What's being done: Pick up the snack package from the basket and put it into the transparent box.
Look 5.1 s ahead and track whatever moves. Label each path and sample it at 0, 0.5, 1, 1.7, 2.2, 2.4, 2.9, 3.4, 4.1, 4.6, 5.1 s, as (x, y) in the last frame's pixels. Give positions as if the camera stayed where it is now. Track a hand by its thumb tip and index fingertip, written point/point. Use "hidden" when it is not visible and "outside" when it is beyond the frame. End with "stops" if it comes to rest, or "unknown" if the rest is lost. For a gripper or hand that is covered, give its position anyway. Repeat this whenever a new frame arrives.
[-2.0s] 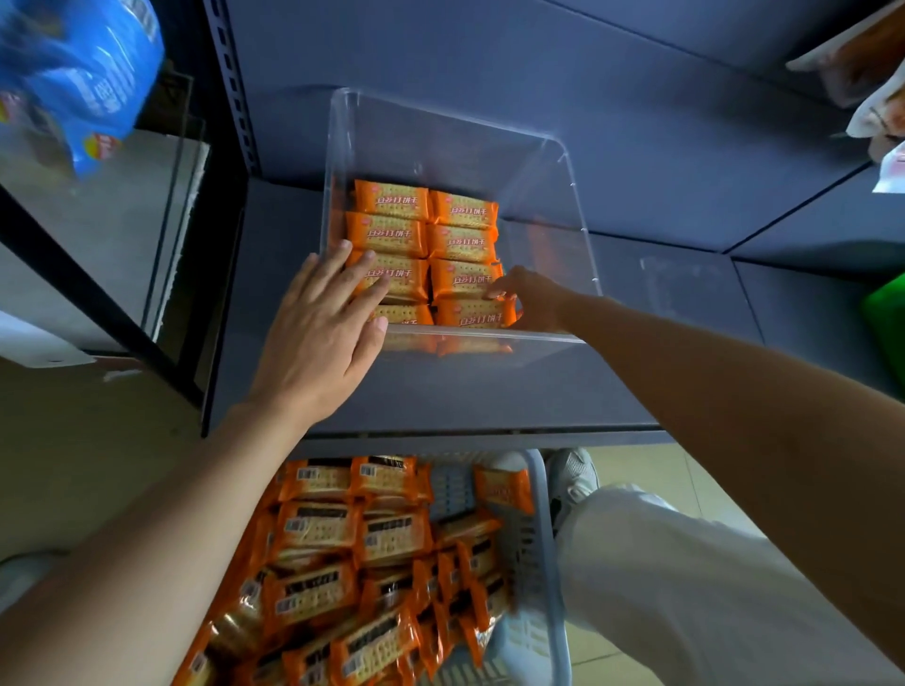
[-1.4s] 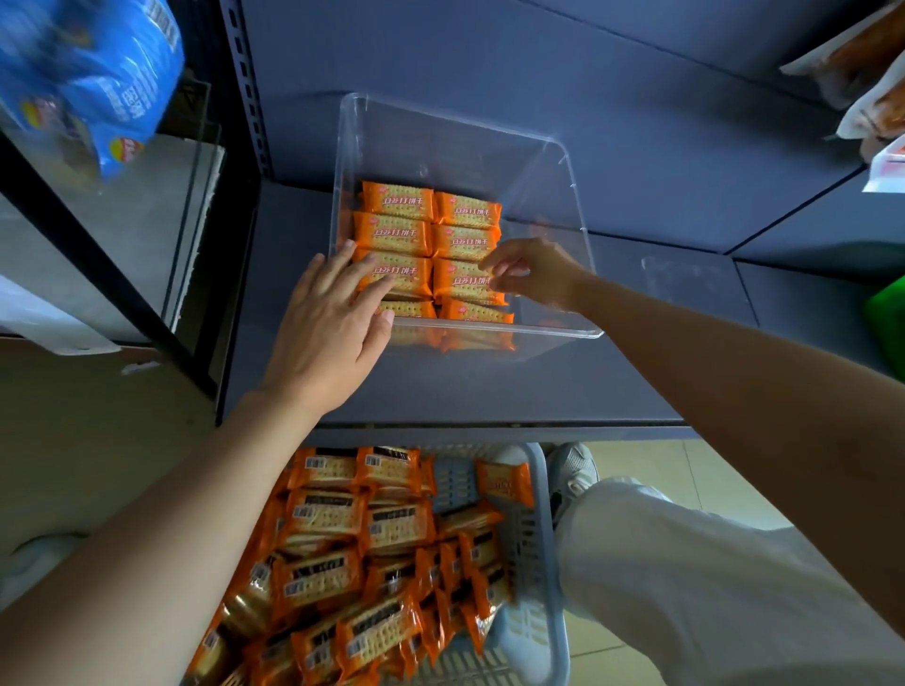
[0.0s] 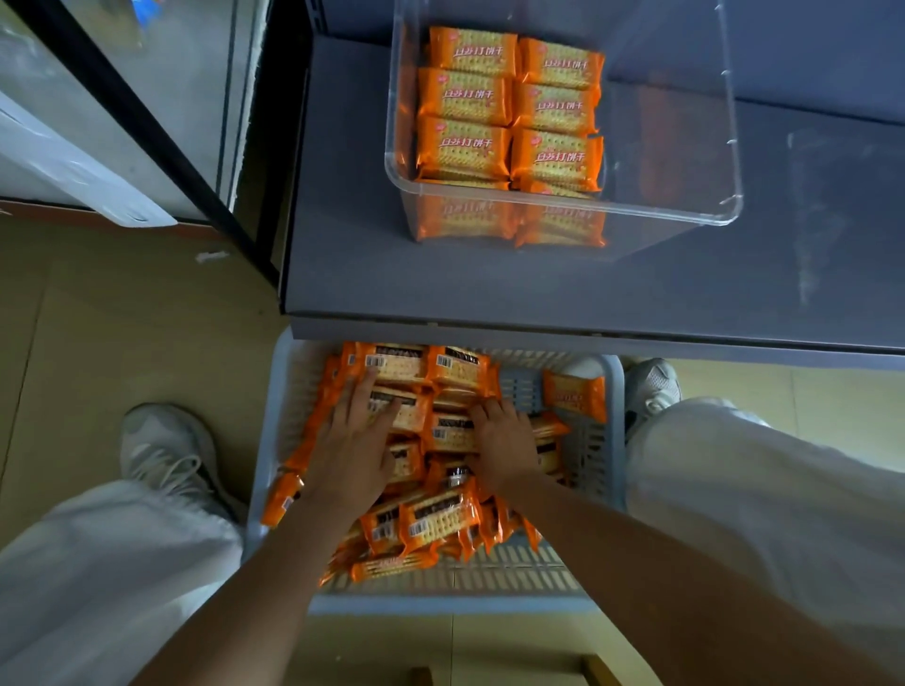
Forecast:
orange cracker packet: (452, 430) (470, 428) (450, 442) (433, 446) (378, 432) (375, 428) (387, 451) hidden hidden hidden hidden
orange cracker packet: (458, 368) (458, 368) (458, 368) (458, 368) (448, 369) (445, 378) (444, 429) (437, 452) (415, 441) (415, 434) (427, 417)
left hand: (389, 446)/(399, 396) (402, 440)/(414, 381) (426, 433)/(427, 432) (429, 451)/(414, 432) (359, 434)/(359, 439) (350, 432)/(347, 441) (357, 442)/(331, 419) (408, 473)/(395, 458) (356, 439)/(350, 426) (397, 437)/(372, 417) (394, 423)/(406, 407)
right hand: (469, 449)/(469, 401) (477, 449)/(471, 397) (473, 419)/(465, 406) (448, 417)/(452, 405) (439, 391)/(452, 352) (435, 397)/(449, 355) (443, 424)/(446, 397) (458, 448)/(466, 413) (430, 452)/(432, 414) (431, 451)/(432, 412) (442, 457)/(441, 380)

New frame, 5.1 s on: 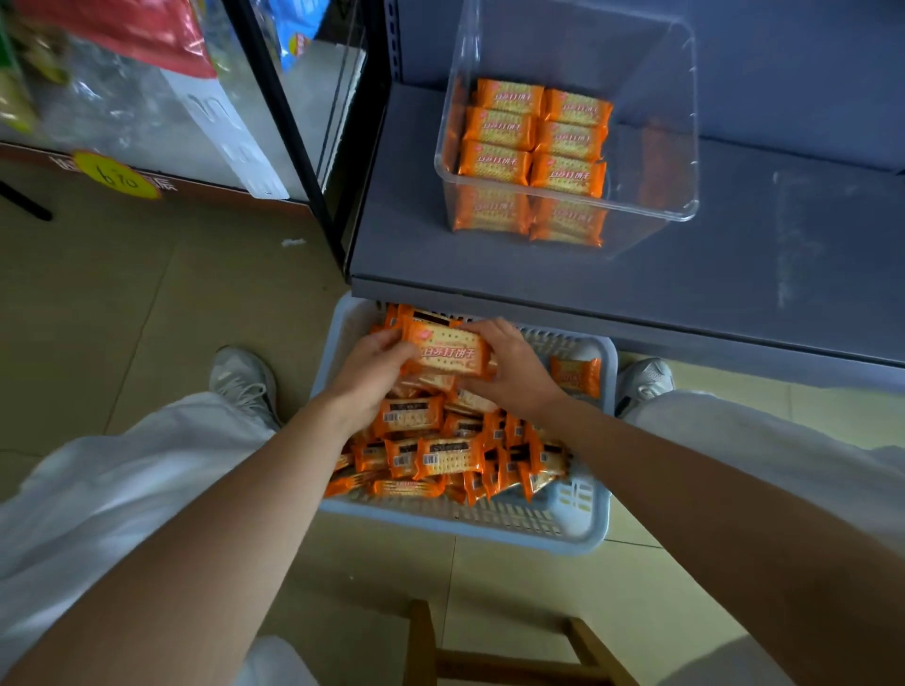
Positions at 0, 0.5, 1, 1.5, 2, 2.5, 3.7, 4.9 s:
orange cracker packet: (445, 347) (518, 165) (533, 91) (513, 91) (507, 83) stops
orange cracker packet: hidden hidden hidden hidden hidden hidden (489, 418) (408, 369)
left hand: (421, 347)/(431, 337) (437, 175)/(438, 162) (500, 105)/(484, 69) (490, 116)/(492, 85) (488, 113)/(492, 86) (485, 133)/(491, 104) (423, 412)/(430, 371) (390, 365)/(391, 362)
right hand: (454, 383)/(459, 327) (529, 215)/(546, 145) (539, 123)/(557, 75) (528, 115)/(543, 65) (524, 107)/(537, 69) (527, 91)/(530, 79) (494, 407)/(486, 404) (469, 382)/(461, 367)

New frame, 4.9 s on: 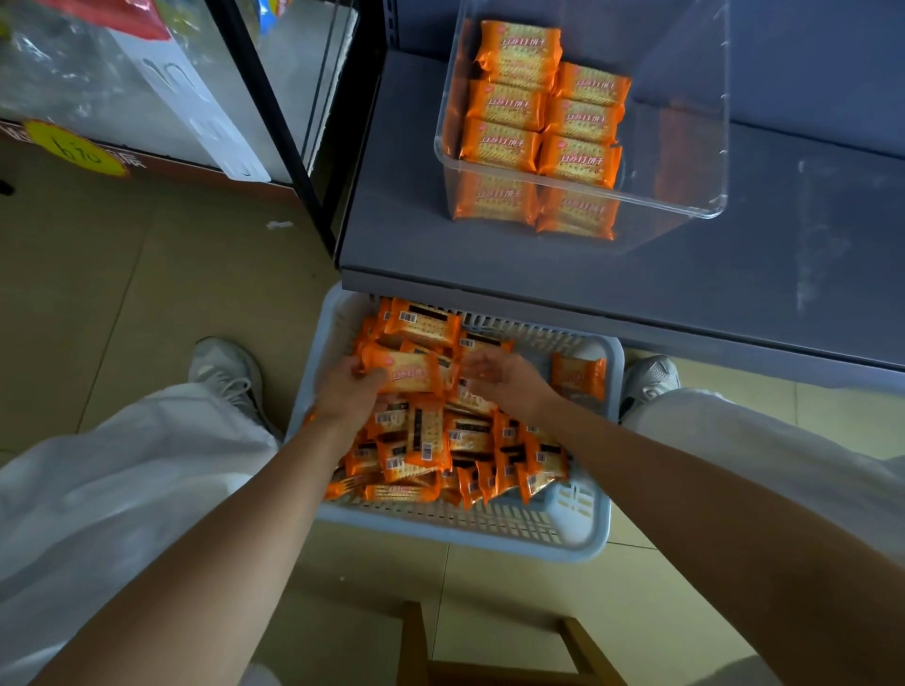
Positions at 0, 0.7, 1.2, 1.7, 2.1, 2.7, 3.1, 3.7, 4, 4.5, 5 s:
orange cracker packet: (403, 369) (373, 376) (399, 371) (404, 350) hidden hidden hidden hidden hidden hidden hidden
orange cracker packet: (427, 431) (426, 405) (470, 366) (461, 355) (480, 279) (557, 81) (515, 88) (514, 78) stops
left hand: (384, 366)/(384, 361) (353, 376)/(352, 371) (387, 372)/(396, 364) (447, 355)/(441, 352) (461, 265)/(461, 275) (495, 112)/(481, 56) (486, 127)/(484, 83) (478, 130)/(475, 108) (433, 272)/(439, 263) (410, 370)/(411, 313) (402, 377)/(413, 330)
right hand: (469, 384)/(460, 367) (434, 429)/(434, 409) (509, 357)/(500, 350) (501, 346)/(496, 332) (502, 319)/(504, 247) (568, 116)/(582, 58) (529, 121)/(530, 69) (533, 77)/(533, 56) (476, 212)/(474, 215) (475, 372)/(480, 338) (481, 377)/(486, 348)

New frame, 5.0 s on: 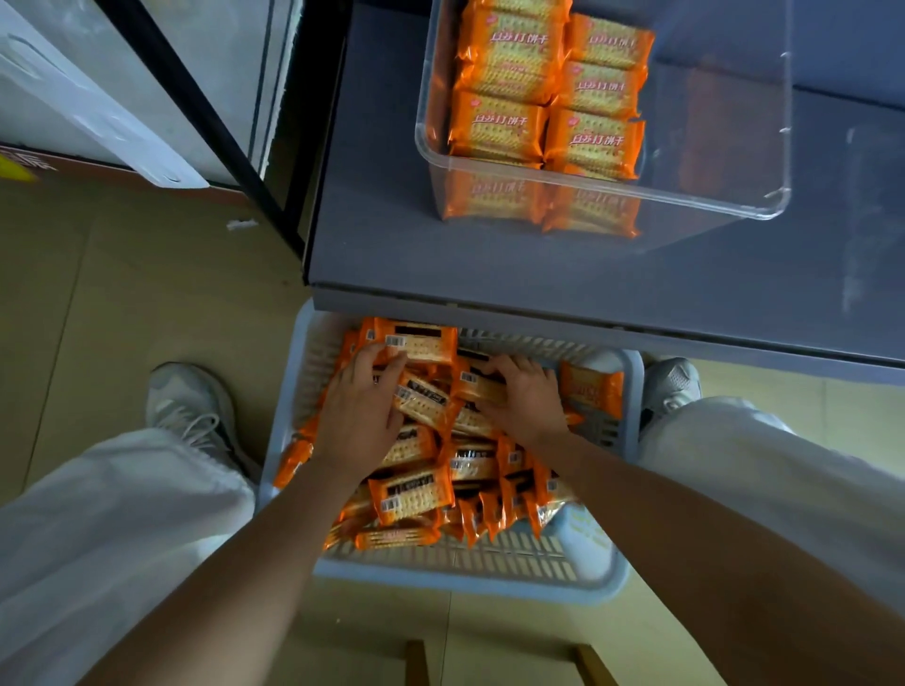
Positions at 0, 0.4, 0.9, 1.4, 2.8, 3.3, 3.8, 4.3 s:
orange cracker packet: (421, 400) (456, 411) (440, 413) (439, 408) (387, 427) (408, 419) (428, 422) (412, 417)
orange cracker packet: hidden hidden hidden hidden (441, 397) (464, 397) (477, 409) (480, 380)
left hand: (390, 408)/(401, 352) (457, 423)/(455, 408) (413, 415)/(418, 408) (431, 441)/(422, 427) (372, 415)/(372, 408) (401, 417)/(407, 409) (458, 432)/(443, 409) (413, 397)/(418, 392)
right hand: (481, 399)/(485, 365) (480, 421)/(470, 400) (463, 408)/(456, 391) (461, 393)/(470, 377) (457, 389)/(474, 419) (489, 396)/(480, 392) (464, 409)/(486, 370) (491, 400)/(515, 363)

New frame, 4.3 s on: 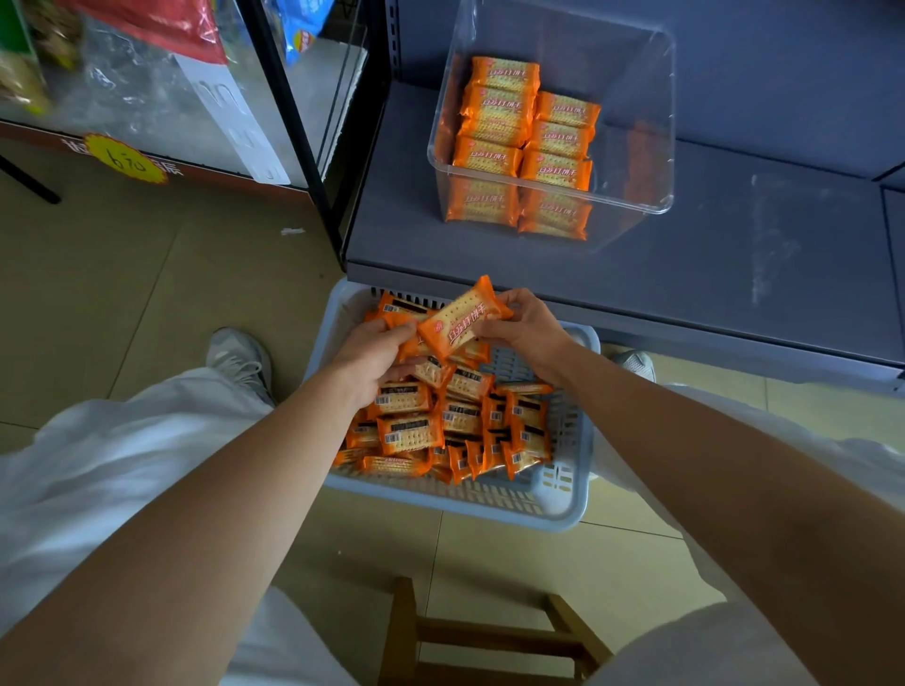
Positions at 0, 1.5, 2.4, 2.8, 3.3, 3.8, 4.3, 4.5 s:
orange cracker packet: (464, 317) (494, 140) stops
orange cracker packet: hidden (425, 355) (425, 355) (425, 355) (424, 362) (436, 346) (461, 338) (471, 358)
left hand: (416, 322)/(420, 324) (470, 169)/(455, 129) (450, 177)/(449, 149) (403, 359)/(417, 325) (398, 377)/(407, 344) (416, 352)/(416, 337) (435, 336)/(430, 336) (446, 337)/(447, 332)
right hand: (471, 329)/(490, 306) (502, 162)/(514, 122) (491, 115)/(489, 118) (448, 314)/(446, 314) (429, 387)/(441, 352) (451, 344)/(442, 346) (483, 331)/(476, 336) (478, 332)/(472, 319)

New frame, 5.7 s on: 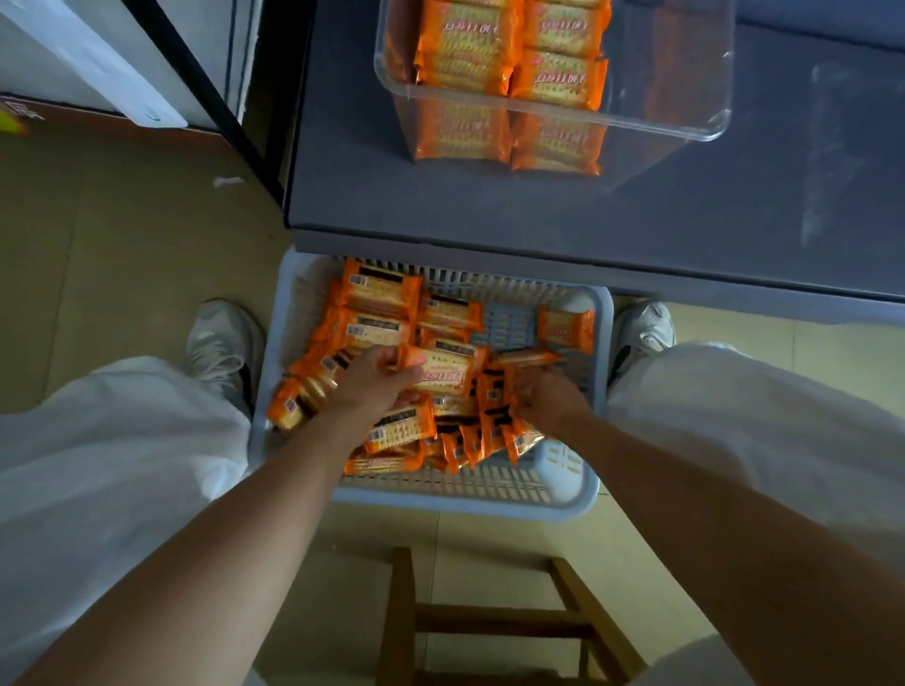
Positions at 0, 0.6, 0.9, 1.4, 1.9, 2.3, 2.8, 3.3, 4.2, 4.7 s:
orange cracker packet: (441, 369) (437, 358) (420, 335) (422, 323) hidden hidden hidden hidden hidden hidden
orange cracker packet: (509, 389) (524, 387) (524, 342) (505, 323) (475, 204) outside (478, 73) (468, 90) stops
left hand: (420, 368)/(412, 357) (420, 349)/(405, 336) (410, 318)/(392, 317) (434, 319)/(428, 311) (450, 203)/(440, 216) outside/(447, 18) (429, 80)/(404, 10) (431, 84)/(404, 15) (403, 286)/(410, 266) (405, 426)/(411, 371)
right hand: (516, 405)/(513, 393) (544, 373)/(534, 355) (566, 330)/(559, 305) (557, 301)/(534, 281) (522, 190)/(524, 138) (513, 71)/outside (505, 108)/(489, 44) (499, 118)/(478, 61) (445, 246)/(444, 254) (464, 382)/(467, 334)

